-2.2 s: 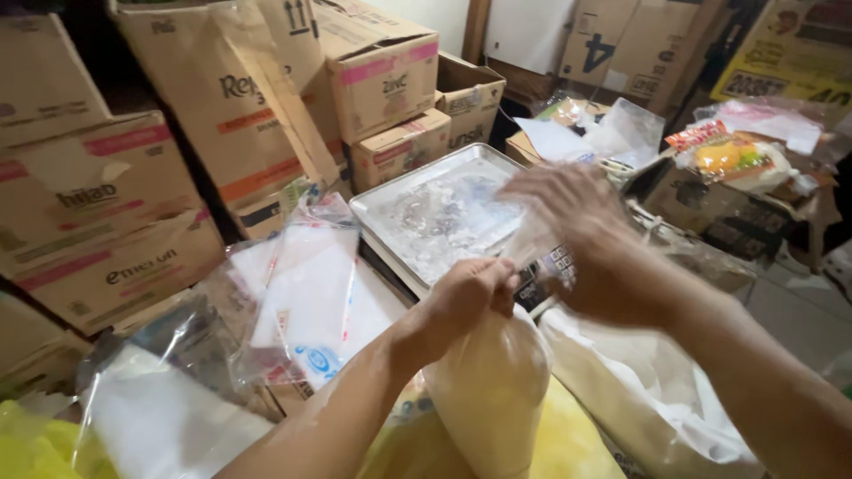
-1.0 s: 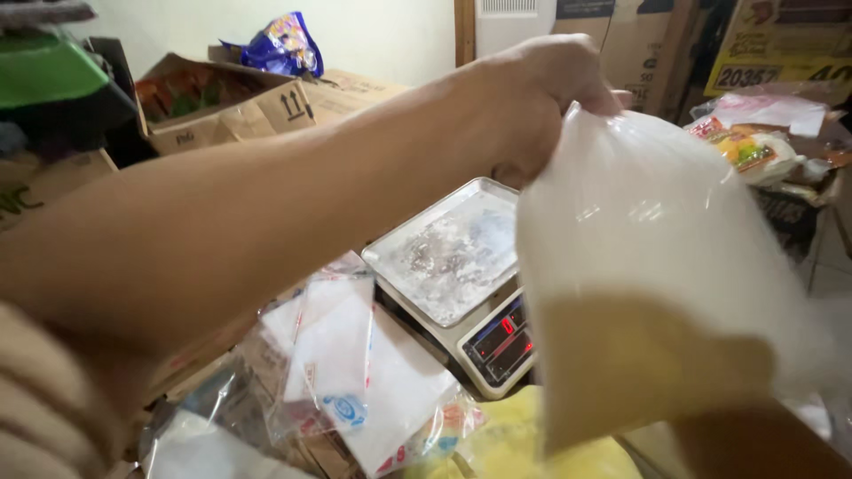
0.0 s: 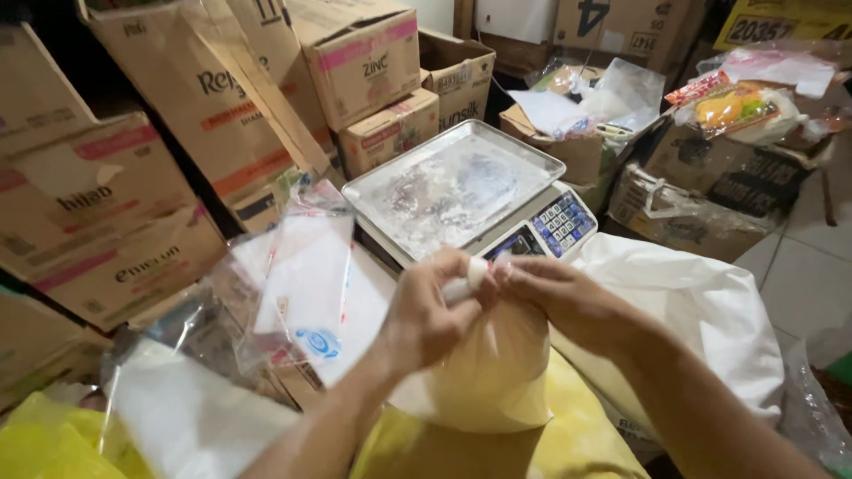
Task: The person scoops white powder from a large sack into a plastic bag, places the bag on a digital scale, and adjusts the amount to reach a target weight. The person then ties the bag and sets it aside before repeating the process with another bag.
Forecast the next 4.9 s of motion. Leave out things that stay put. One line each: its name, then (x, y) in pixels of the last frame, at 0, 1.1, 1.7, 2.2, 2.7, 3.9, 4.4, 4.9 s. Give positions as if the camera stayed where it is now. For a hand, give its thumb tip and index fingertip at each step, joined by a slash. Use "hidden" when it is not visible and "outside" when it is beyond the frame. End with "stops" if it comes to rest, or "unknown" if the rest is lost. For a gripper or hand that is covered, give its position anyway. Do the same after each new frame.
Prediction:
large plastic bag of white powder: (482, 359) (470, 404) (477, 392) (479, 379) (465, 385) (470, 390) (467, 388) (482, 402)
left hand: (492, 287)/(491, 279) (458, 332)/(473, 310) (446, 298)/(428, 282) (456, 290)/(454, 280) (488, 316)/(469, 301) (470, 309)/(480, 294) (492, 296)/(500, 290) (494, 314)/(497, 310)
right hand: (506, 268)/(485, 283) (475, 321)/(477, 299) (464, 301)/(509, 280) (491, 302)/(500, 272) (502, 299)/(525, 261) (495, 310)/(501, 318) (491, 274)/(487, 283) (509, 276)/(513, 297)

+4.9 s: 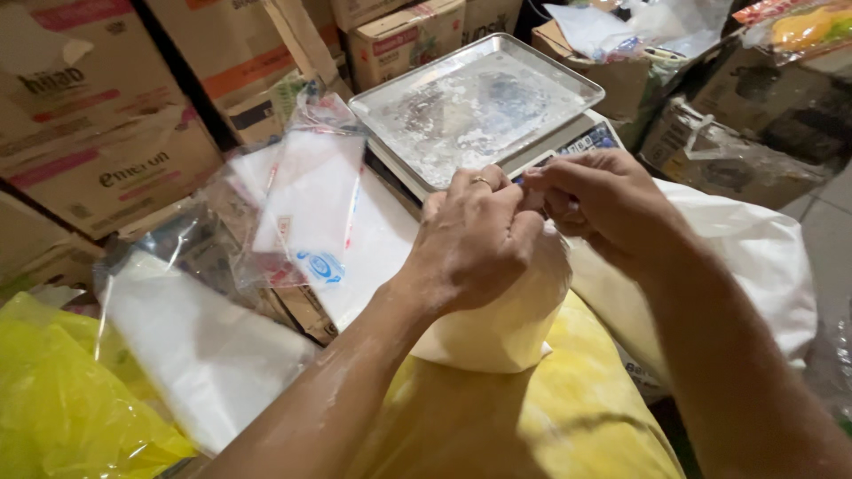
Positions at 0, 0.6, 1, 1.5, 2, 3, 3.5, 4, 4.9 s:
large plastic bag of white powder: (499, 309) (510, 322) (525, 306) outside outside outside hidden hidden hidden
left hand: (523, 214)/(523, 214) (520, 207)/(523, 238) (590, 212)/(590, 230) outside outside outside outside (587, 301)/(588, 290) (170, 291)/(166, 294)
right hand: (543, 174)/(545, 199) (478, 218)/(489, 212) (522, 215)/(521, 214) outside outside outside outside (635, 275)/(627, 262) (251, 243)/(272, 203)

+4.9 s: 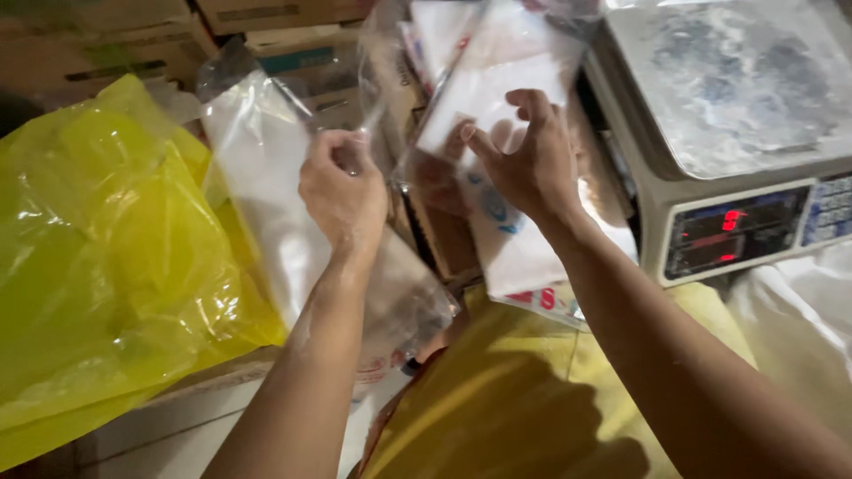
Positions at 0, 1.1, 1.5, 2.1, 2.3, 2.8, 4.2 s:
small pack of clear bags with blue logo: (495, 87) (535, 87) (400, 131) (404, 141) (427, 134) (454, 111) hidden
large pack of clear bags labeled 15x30: (532, 220) (532, 220) (577, 134) (630, 116) (630, 116) (630, 116) (396, 216)
left hand: (355, 143)/(347, 143) (457, 103)/(431, 94) (338, 169)/(333, 169) (405, 202)/(383, 188) (449, 200)/(436, 178) (422, 149)/(431, 143) (344, 200)/(295, 165)
right hand: (472, 138)/(517, 100) (564, 104)/(656, 72) (570, 168)/(656, 114) (505, 145)/(561, 109) (481, 144)/(477, 149) (529, 169)/(511, 122) (488, 183)/(489, 152)

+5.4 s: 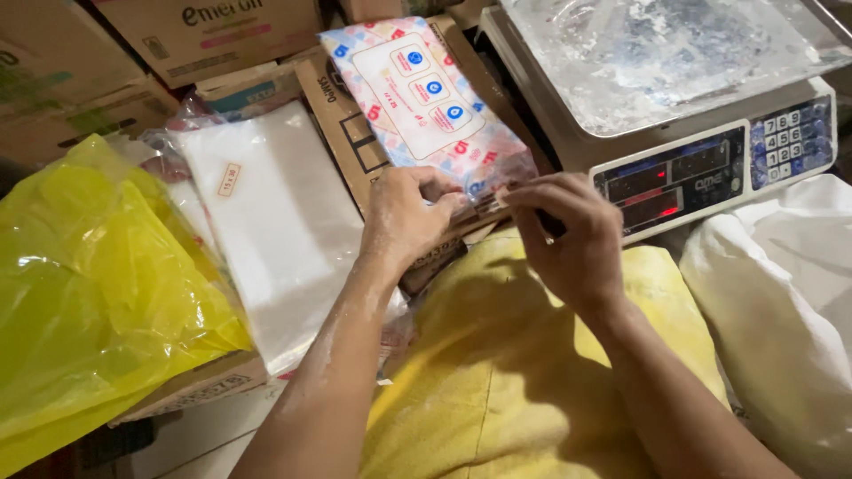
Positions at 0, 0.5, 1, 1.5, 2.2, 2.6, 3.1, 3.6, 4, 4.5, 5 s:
small clear plastic bag: hidden hidden hidden (544, 219) (685, 251) (820, 293) (670, 193) (620, 202) (612, 206) (620, 204) (622, 190)
translucent plastic scoop: hidden hidden hidden hidden hidden hidden hidden (797, 320) (785, 328) (837, 300) (749, 298)
left hand: (459, 197)/(454, 192) (485, 165)/(480, 166) (489, 188)/(484, 192) (549, 241)/(510, 244) (739, 236)/(748, 244) (837, 290)/(795, 265) (764, 243)/(737, 239) (765, 269)/(687, 262) (733, 246)/(710, 241) (752, 251)/(736, 240) (768, 256)/(751, 210)
right hand: (519, 202)/(513, 187) (492, 207)/(493, 201) (485, 215)/(495, 226) (608, 244)/(626, 258) (814, 272)/(785, 267) outside (795, 310)/(770, 301) outside/(820, 317) (825, 311)/(798, 311) (765, 284)/(816, 289) (764, 289)/(756, 292)

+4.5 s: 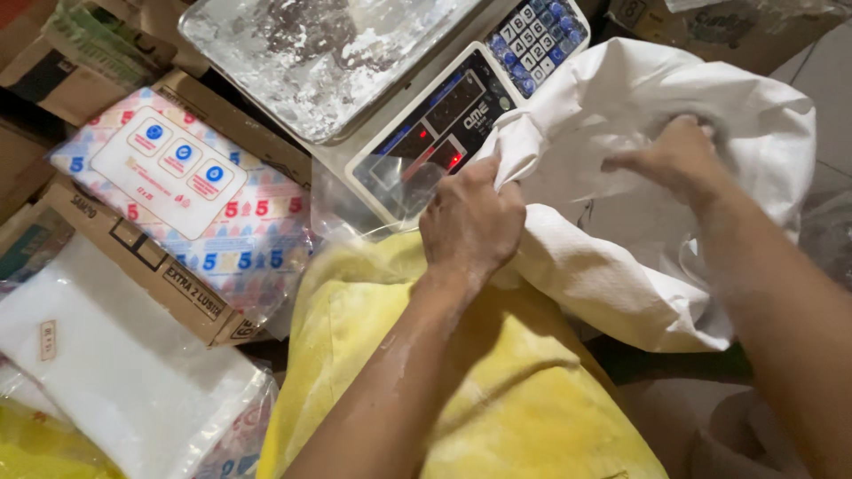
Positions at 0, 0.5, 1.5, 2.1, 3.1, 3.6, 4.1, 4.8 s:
small clear plastic bag: (373, 197) (357, 188) (315, 117) (479, 142) (512, 49) (653, 146) (698, 174) (678, 160)
translucent plastic scoop: (672, 146) (597, 185) (614, 182) (610, 156) (762, 80) (841, 64) outside outside
left hand: (507, 183)/(506, 170) (517, 184)/(492, 139) (435, 104)/(437, 92) (471, 107)/(482, 94) (656, 107)/(658, 114) (746, 114)/(753, 120) (774, 123)/(782, 110) (736, 94)/(744, 64)
right hand: (605, 165)/(656, 142) (600, 173)/(605, 174) (664, 166)/(659, 174) (566, 194)/(573, 159) outside (827, 45)/outside outside outside

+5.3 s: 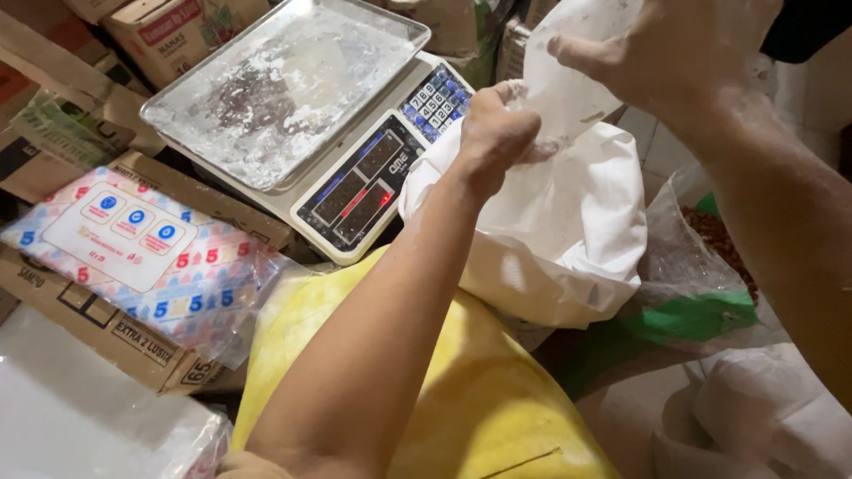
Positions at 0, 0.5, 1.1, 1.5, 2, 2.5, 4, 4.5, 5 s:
small clear plastic bag: (513, 180) (507, 170) (518, 169) (536, 86) (272, 13) (232, 64) (238, 50) stops
blue-handled spoon: hidden hidden hidden hidden hidden hidden hidden (507, 238) (496, 155)
left hand: (532, 122)/(544, 92) (511, 115)/(514, 76) (512, 106)/(514, 107) (485, 42)/(490, 58) outside outside/(157, 8) (494, 309)/(509, 290) (517, 297)/(514, 274) (486, 172)/(482, 170)

